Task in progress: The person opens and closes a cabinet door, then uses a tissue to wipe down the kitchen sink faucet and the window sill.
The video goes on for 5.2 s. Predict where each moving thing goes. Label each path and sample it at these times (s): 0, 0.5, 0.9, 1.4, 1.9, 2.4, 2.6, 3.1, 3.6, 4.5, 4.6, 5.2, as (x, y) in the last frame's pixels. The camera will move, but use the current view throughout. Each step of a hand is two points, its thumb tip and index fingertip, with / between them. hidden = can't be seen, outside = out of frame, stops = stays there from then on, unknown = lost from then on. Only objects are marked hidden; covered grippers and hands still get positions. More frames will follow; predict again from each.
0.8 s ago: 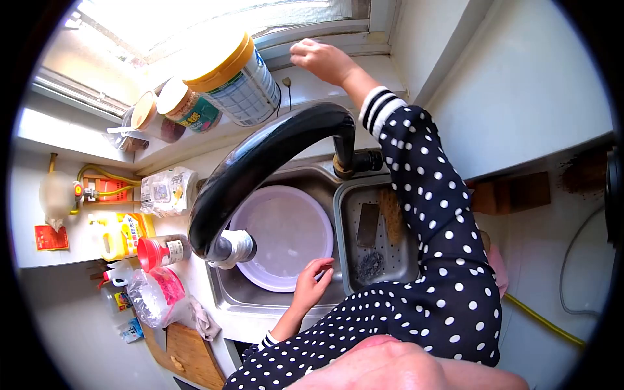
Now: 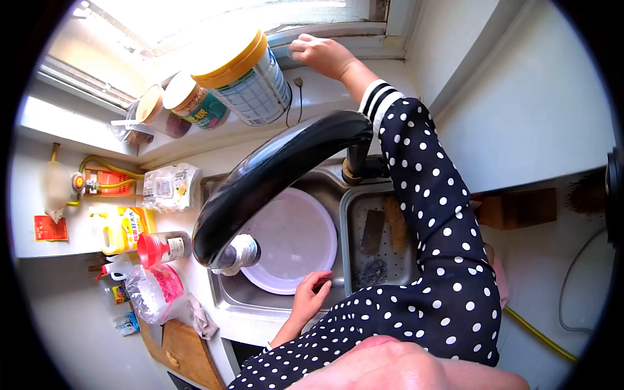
crumpled white tissue: (305, 38) (343, 41) (355, 43) (365, 43) (323, 69) (354, 65) (366, 64) (394, 63) outside hidden hidden hidden
left hand: (330, 284)/(330, 275) (317, 282)/(317, 272) (313, 281)/(313, 272) (314, 282)/(314, 273) (313, 281)/(313, 271) (314, 282)/(315, 272) (312, 285)/(313, 275) (318, 288)/(319, 279) (312, 293)/(313, 283) (292, 292)/(294, 282) stops
right hand: (310, 54)/(307, 55) (353, 48)/(348, 43) (362, 43)/(359, 35) (374, 44)/(368, 38) (324, 80)/(324, 72) (337, 82)/(338, 67) (361, 75)/(378, 61) (383, 79)/(391, 68) outside outside unknown

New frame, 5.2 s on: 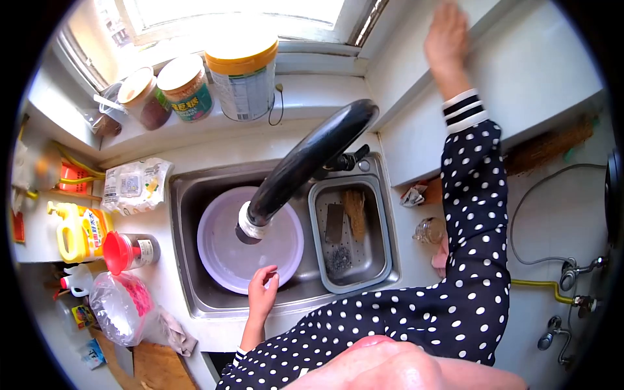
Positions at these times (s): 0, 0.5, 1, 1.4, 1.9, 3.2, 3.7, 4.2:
crumpled white tissue: hidden (372, 78) (374, 106) (375, 130) (359, 238) (390, 21) (364, 58) outside
left hand: (276, 277)/(275, 268) (277, 280)/(275, 272) (276, 280)/(275, 272) (281, 285)/(280, 276) (339, 247)/(340, 234) (287, 275)/(285, 266) (288, 276)/(286, 267) (288, 270)/(287, 261)
right hand: (437, 26)/(442, 8) (377, 93)/(378, 72) (398, 82)/(395, 66) (384, 136)/(383, 134) (387, 203)/(353, 222) (390, 24)/(391, 20) (372, 60)/(369, 54) outside

